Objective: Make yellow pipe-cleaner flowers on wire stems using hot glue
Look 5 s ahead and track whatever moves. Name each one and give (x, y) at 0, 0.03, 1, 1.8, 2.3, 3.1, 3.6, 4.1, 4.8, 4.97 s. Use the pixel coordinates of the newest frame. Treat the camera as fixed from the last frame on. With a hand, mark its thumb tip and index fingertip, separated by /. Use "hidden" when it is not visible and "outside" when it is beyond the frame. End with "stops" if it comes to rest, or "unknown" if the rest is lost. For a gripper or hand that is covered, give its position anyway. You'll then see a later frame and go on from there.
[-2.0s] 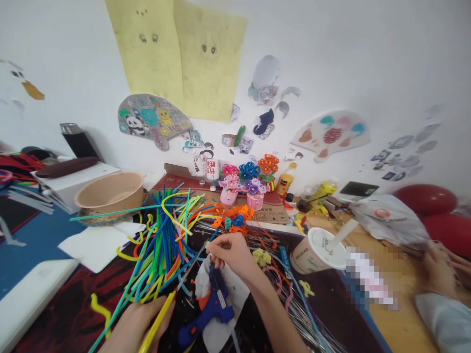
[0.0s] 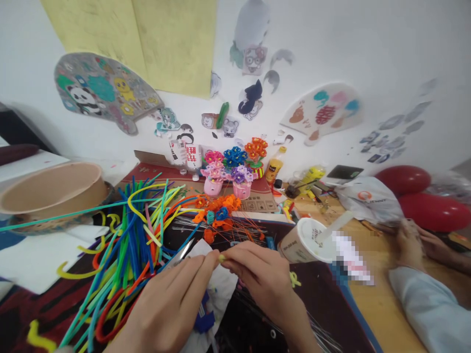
small pale-yellow pipe-cleaner piece: (222, 258) (221, 260) (214, 351) outside hidden hidden hidden outside (213, 297) (215, 292)
left hand: (194, 286)/(221, 258) (194, 286)/(221, 258) outside unknown
right hand: (227, 265)/(219, 264) (228, 266)/(218, 266) outside unknown

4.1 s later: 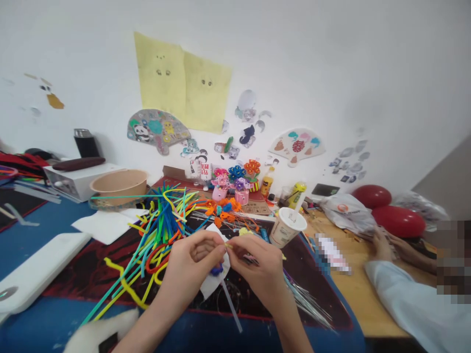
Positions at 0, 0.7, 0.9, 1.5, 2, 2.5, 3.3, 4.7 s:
small pale-yellow pipe-cleaner piece: (227, 244) (226, 220) (227, 220) (226, 223) (225, 226) (225, 226) (226, 229) (224, 231)
left hand: (229, 247)/(224, 250) (215, 225)/(229, 223) (214, 227)/(231, 222) (223, 222)/(223, 227) (224, 226)/(223, 229) (220, 225)/(222, 229) (219, 229)/(224, 228) (224, 228)/(219, 238)
right hand: (231, 247)/(226, 252) (225, 222)/(227, 229) (226, 222)/(227, 229) (225, 227)/(228, 229) (224, 227)/(226, 232) (223, 227)/(226, 233) (225, 228)/(227, 235) (223, 232)/(225, 235)

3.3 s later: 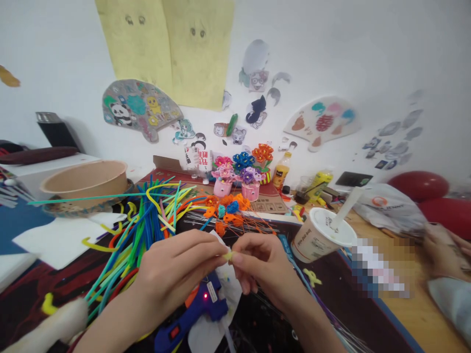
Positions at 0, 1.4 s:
left hand: (217, 259)/(225, 258) (225, 256)/(217, 276)

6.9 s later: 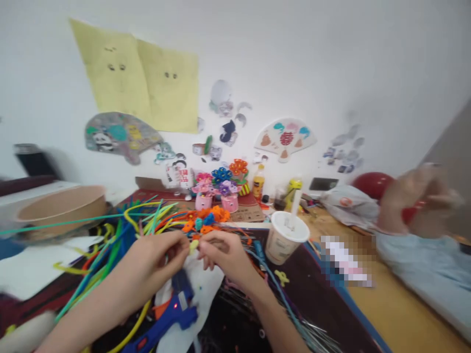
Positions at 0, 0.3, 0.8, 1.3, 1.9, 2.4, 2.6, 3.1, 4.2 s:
small pale-yellow pipe-cleaner piece: (194, 246) (188, 258) (187, 257) (188, 257) (190, 256) (191, 261) (189, 260) (189, 253) (186, 253)
left hand: (188, 252)/(183, 265) (181, 259)/(179, 274) (180, 255)/(177, 271) (186, 252)/(182, 269) (177, 259)/(180, 262) (176, 265)/(186, 266) (181, 262)/(184, 263) (177, 252)/(184, 252) (173, 252)/(179, 253)
right hand: (198, 244)/(196, 252) (187, 257)/(192, 267) (184, 258)/(184, 274) (186, 256)/(191, 270) (191, 253)/(196, 269) (190, 259)/(195, 273) (189, 261)/(195, 273) (191, 256)/(193, 269) (190, 256)/(190, 268)

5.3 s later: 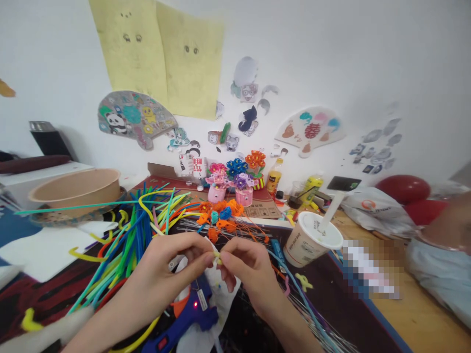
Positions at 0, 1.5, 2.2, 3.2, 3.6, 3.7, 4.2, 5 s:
small pale-yellow pipe-cleaner piece: (217, 257) (213, 254) (218, 253) (215, 250) (215, 243) (215, 243) (216, 242) (217, 248)
left hand: (216, 255)/(213, 266) (207, 255)/(212, 258) (214, 263)/(219, 259) (208, 260)/(209, 253) (206, 253)/(205, 247) (206, 251)/(206, 247) (211, 247)/(212, 249) (211, 250)/(212, 253)
right hand: (218, 253)/(218, 268) (215, 256)/(216, 270) (218, 251)/(222, 261) (216, 250)/(218, 260) (214, 251)/(213, 246) (213, 253)/(211, 245) (217, 249)/(212, 246) (219, 247)/(217, 264)

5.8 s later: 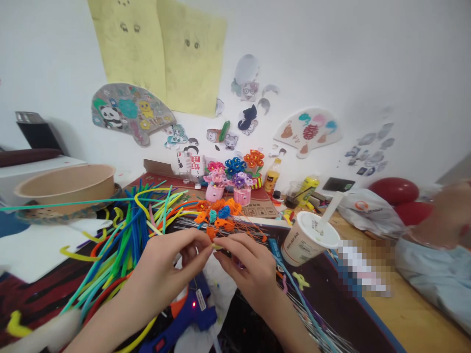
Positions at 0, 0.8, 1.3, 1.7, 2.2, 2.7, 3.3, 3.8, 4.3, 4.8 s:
small pale-yellow pipe-cleaner piece: (215, 247) (217, 252) (216, 253) (219, 251) (219, 247) (218, 247) (219, 249) (220, 257) (221, 269) (220, 261)
left hand: (211, 245)/(209, 256) (218, 253)/(208, 270) (220, 253)/(210, 271) (219, 252)/(212, 268) (219, 248)/(215, 260) (214, 250)/(215, 253) (217, 251)/(211, 260) (223, 257)/(211, 274) (226, 275)/(214, 287) (221, 263)/(211, 278)
right hand: (220, 251)/(214, 243) (222, 258)/(213, 249) (223, 254)/(217, 254) (224, 253)/(218, 255) (219, 249)/(218, 262) (220, 249)/(217, 261) (223, 248)/(221, 258) (219, 260)/(223, 270) (217, 281)/(223, 282) (220, 265)/(220, 274)

